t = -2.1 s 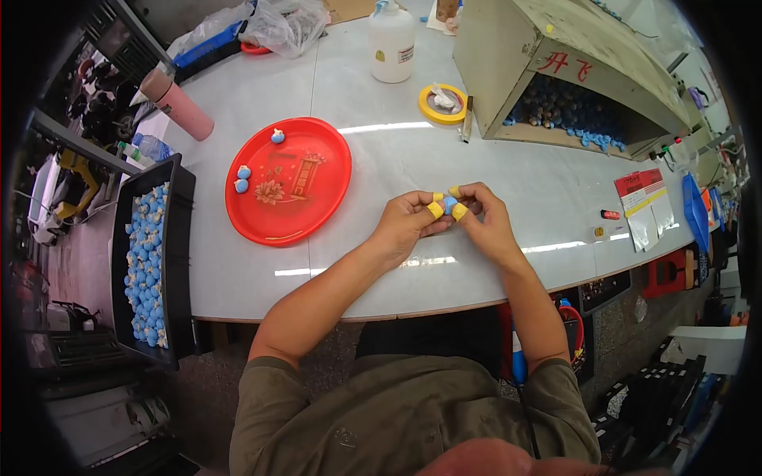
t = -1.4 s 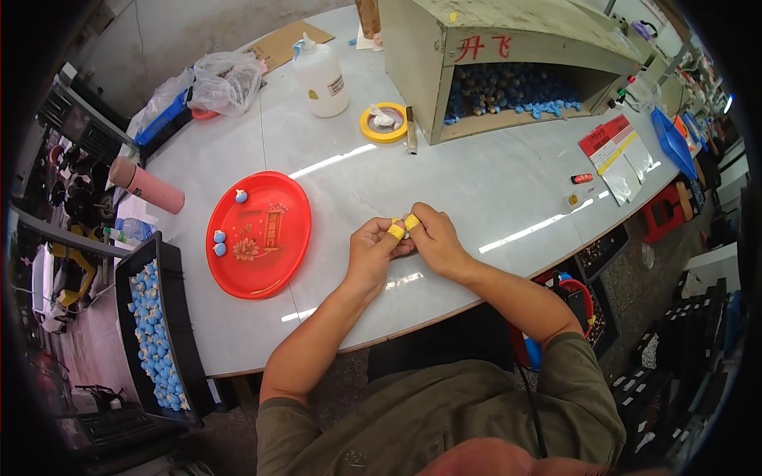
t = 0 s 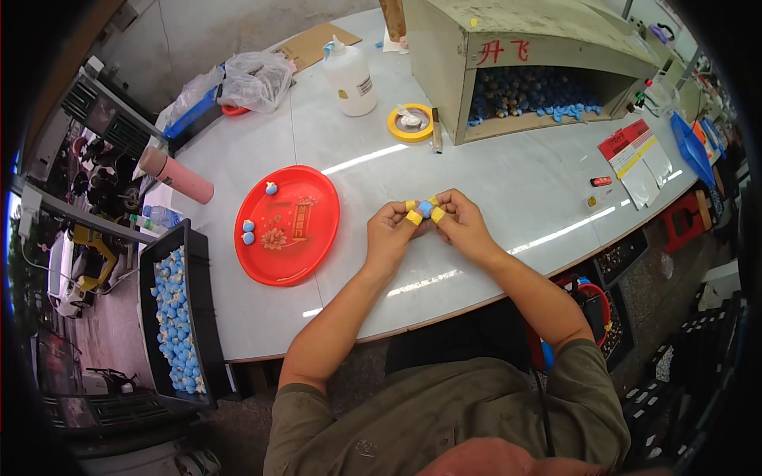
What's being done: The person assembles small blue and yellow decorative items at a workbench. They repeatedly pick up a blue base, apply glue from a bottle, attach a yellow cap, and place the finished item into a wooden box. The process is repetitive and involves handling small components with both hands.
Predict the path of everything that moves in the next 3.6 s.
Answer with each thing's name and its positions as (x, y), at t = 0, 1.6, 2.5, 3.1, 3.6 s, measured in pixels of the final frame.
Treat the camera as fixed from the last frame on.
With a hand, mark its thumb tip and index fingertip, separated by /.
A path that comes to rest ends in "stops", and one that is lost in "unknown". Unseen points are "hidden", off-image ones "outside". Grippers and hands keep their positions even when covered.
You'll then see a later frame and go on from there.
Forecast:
small blue toy figure head: (425, 209) (424, 216) (268, 195) stops
left hand: (418, 209)/(419, 204) (422, 213)/(424, 215) (352, 199)/(368, 189) (364, 202)/(375, 192) (364, 201)/(375, 192)
right hand: (433, 211)/(432, 207) (435, 216)/(430, 216) (480, 117)/(478, 108) (481, 117)/(474, 105) (471, 113)/(464, 106)

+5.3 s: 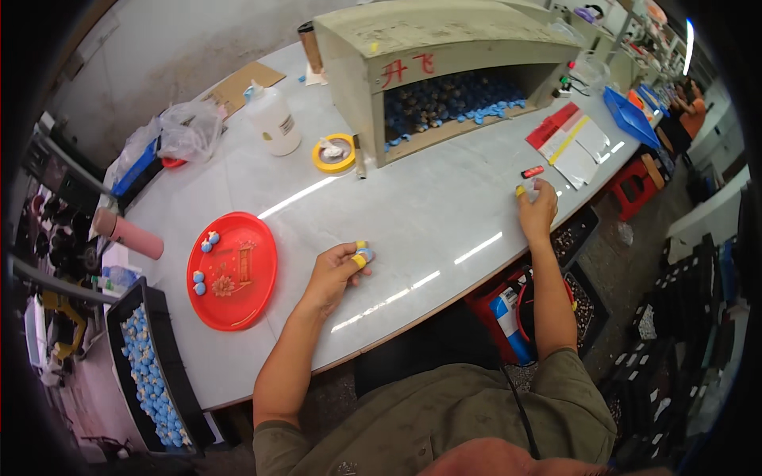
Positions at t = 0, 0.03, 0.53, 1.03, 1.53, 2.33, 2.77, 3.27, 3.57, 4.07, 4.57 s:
small blue toy figure head: (367, 253) (366, 253) (373, 261) (377, 266) (373, 260) (372, 260) (373, 260) (371, 259) (366, 253) stops
small translucent glue bottle: (530, 192) (526, 192) (410, 257) (408, 266) (403, 271) (402, 273) (403, 274) (426, 254) (478, 213) (544, 191) (533, 190)
left hand: (365, 257)/(368, 248) (365, 256)/(368, 248) (374, 263)/(374, 253) (376, 272)/(379, 259) (374, 263)/(376, 256) (372, 262)/(373, 253) (373, 263)/(374, 254) (367, 260)/(370, 250) stops
right hand: (522, 190)/(535, 183) (515, 190)/(527, 182) (402, 262)/(399, 243) (395, 270)/(397, 255) (393, 274)/(394, 259) (393, 276)/(393, 261) (392, 276)/(394, 261) (414, 258)/(418, 242) (470, 216)/(474, 201) (535, 190)/(551, 182) (421, 142)/(418, 130)

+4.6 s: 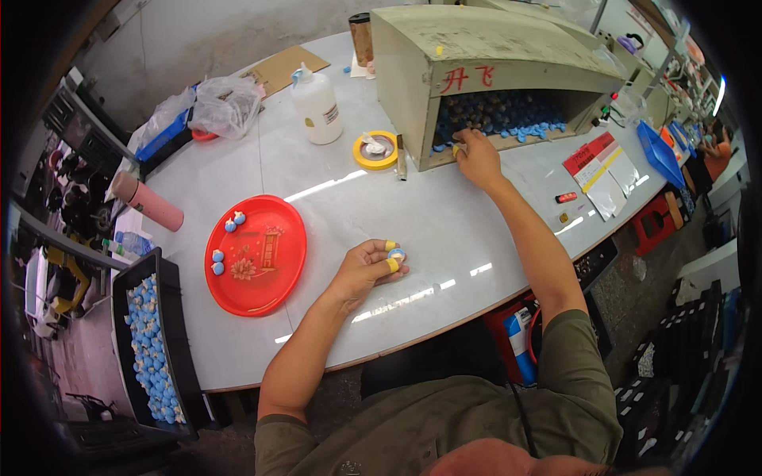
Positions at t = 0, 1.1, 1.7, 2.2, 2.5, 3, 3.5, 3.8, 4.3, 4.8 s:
small blue toy figure head: (398, 255) (385, 239) (390, 241) (391, 241) (391, 242) (391, 243) (389, 243) (391, 248) (392, 252) (387, 243)
left hand: (398, 259)/(397, 249) (388, 240)/(386, 233) (389, 242)/(394, 234) (390, 245)/(391, 232) (391, 245)/(393, 233) (389, 243)/(390, 234) (382, 239)/(392, 242) (384, 242)/(389, 244) (388, 245)/(391, 247) (384, 239)/(387, 238)
right hand: (462, 151)/(460, 139) (399, 238)/(399, 227) (401, 240)/(399, 227) (404, 242)/(402, 230) (404, 243)/(402, 231) (403, 243)/(401, 233) (396, 240)/(400, 239) (393, 237)/(401, 246) (396, 238)/(402, 247) (395, 229)/(400, 239)

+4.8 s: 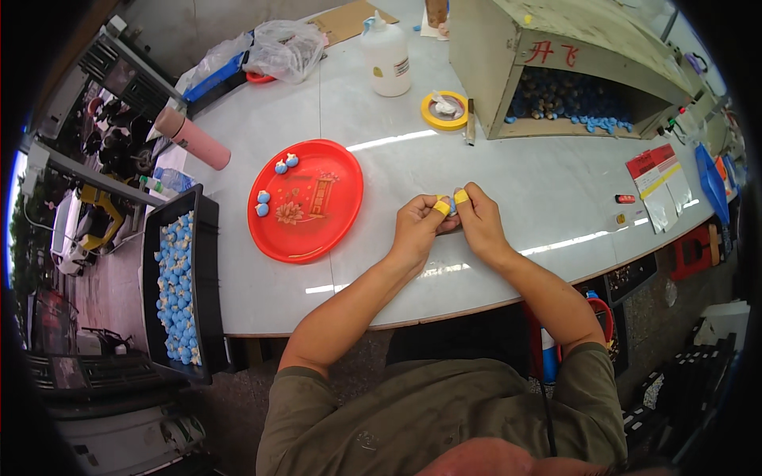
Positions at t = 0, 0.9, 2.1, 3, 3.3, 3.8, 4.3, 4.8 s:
small blue toy figure head: (450, 206) (451, 207) (445, 202) (286, 191) stops
small translucent glue bottle: (624, 217) (624, 217) (624, 217) (624, 217) (624, 217) (624, 217) (624, 217) (528, 214)
left hand: (447, 202)/(449, 201) (444, 212)/(448, 204) (438, 199)/(441, 200) (384, 181)/(399, 172) (399, 185)/(406, 178) (459, 225)/(460, 206) (449, 213)/(450, 204) (454, 227)/(456, 217)
right hand: (460, 193)/(462, 205) (458, 208)/(452, 203) (456, 205)/(449, 202) (542, 126)/(549, 115) (539, 123)/(545, 114) (463, 219)/(464, 211) (621, 227)/(641, 228) (520, 222)/(525, 201)

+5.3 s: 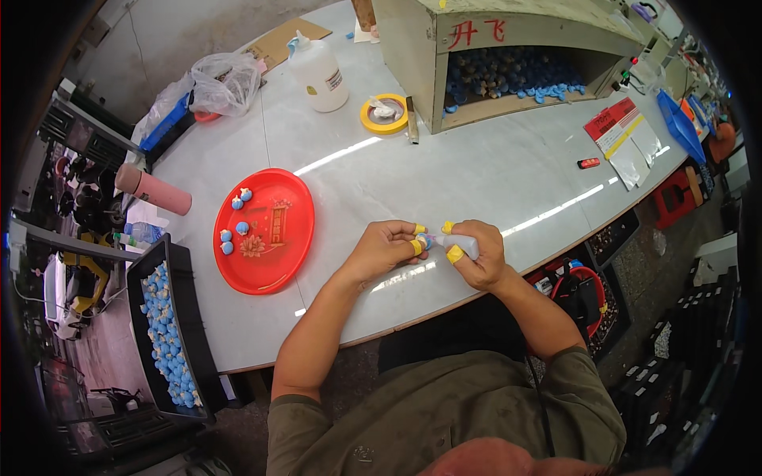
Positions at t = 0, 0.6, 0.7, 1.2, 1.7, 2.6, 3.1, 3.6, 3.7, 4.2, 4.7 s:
small blue toy figure head: (424, 242) (422, 240) (421, 237) (418, 233) (418, 234) (413, 227) (413, 224) (410, 225) (409, 225) (401, 204) (404, 204)
small translucent glue bottle: (461, 245) (455, 250) (454, 251) (448, 255) (450, 254) (487, 225) (602, 188) stops
small blue plastic cap piece: hidden hidden hidden hidden hidden hidden hidden hidden hidden (435, 166) (404, 200)
left hand: (423, 243)/(426, 233) (421, 239)/(425, 232) (420, 237)/(423, 231) (417, 235)/(420, 226) (419, 237)/(421, 228) (411, 229)/(415, 219) (411, 230)/(412, 217) (411, 230)/(411, 220) (409, 230)/(411, 219) (402, 210)/(397, 199) (402, 207)/(399, 199)
right hand: (451, 249)/(453, 233) (445, 251)/(449, 237) (443, 253)/(448, 239) (440, 256)/(444, 242) (441, 253)/(445, 239) (478, 230)/(486, 214) (592, 184)/(599, 182) (510, 145)/(509, 132) (479, 123)/(474, 109) (441, 163)/(432, 156) (414, 202)/(407, 191)

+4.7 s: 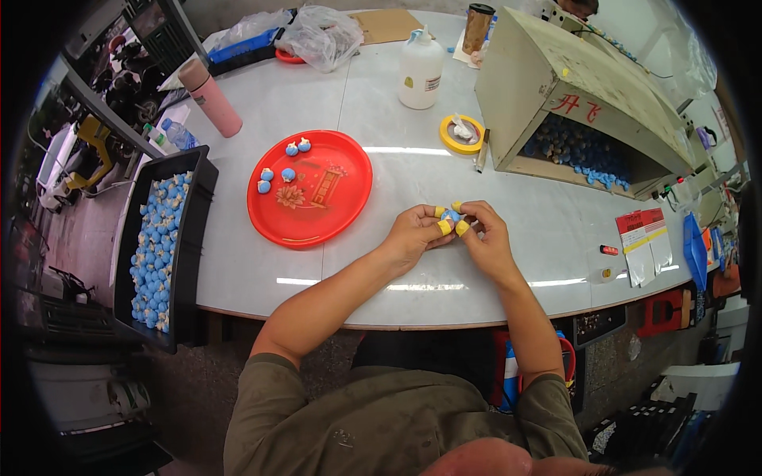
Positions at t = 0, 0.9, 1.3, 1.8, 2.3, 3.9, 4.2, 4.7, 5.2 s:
small blue toy figure head: (451, 219) (457, 222) (455, 223) (444, 221) (437, 219) (462, 229) (435, 210) (441, 213) (435, 219)
small blue plastic cap piece: (454, 215) (459, 221) (456, 222) (445, 220) hidden (462, 228) (436, 209) (442, 212) (436, 218)
left hand: (448, 221)/(446, 213) (451, 225)/(453, 215) (449, 225)/(451, 218) (440, 222)/(443, 219) (439, 216)/(443, 217) (458, 232)/(459, 223) (434, 217)/(431, 209) (437, 217)/(438, 212) (429, 224)/(430, 218)
right hand: (461, 221)/(459, 209) (463, 226)/(465, 212) (467, 229)/(465, 217) (451, 223)/(451, 214) (447, 216)/(451, 220) (466, 225)/(466, 229) (444, 209)/(443, 206) (450, 214)/(447, 211) (442, 221)/(444, 219)

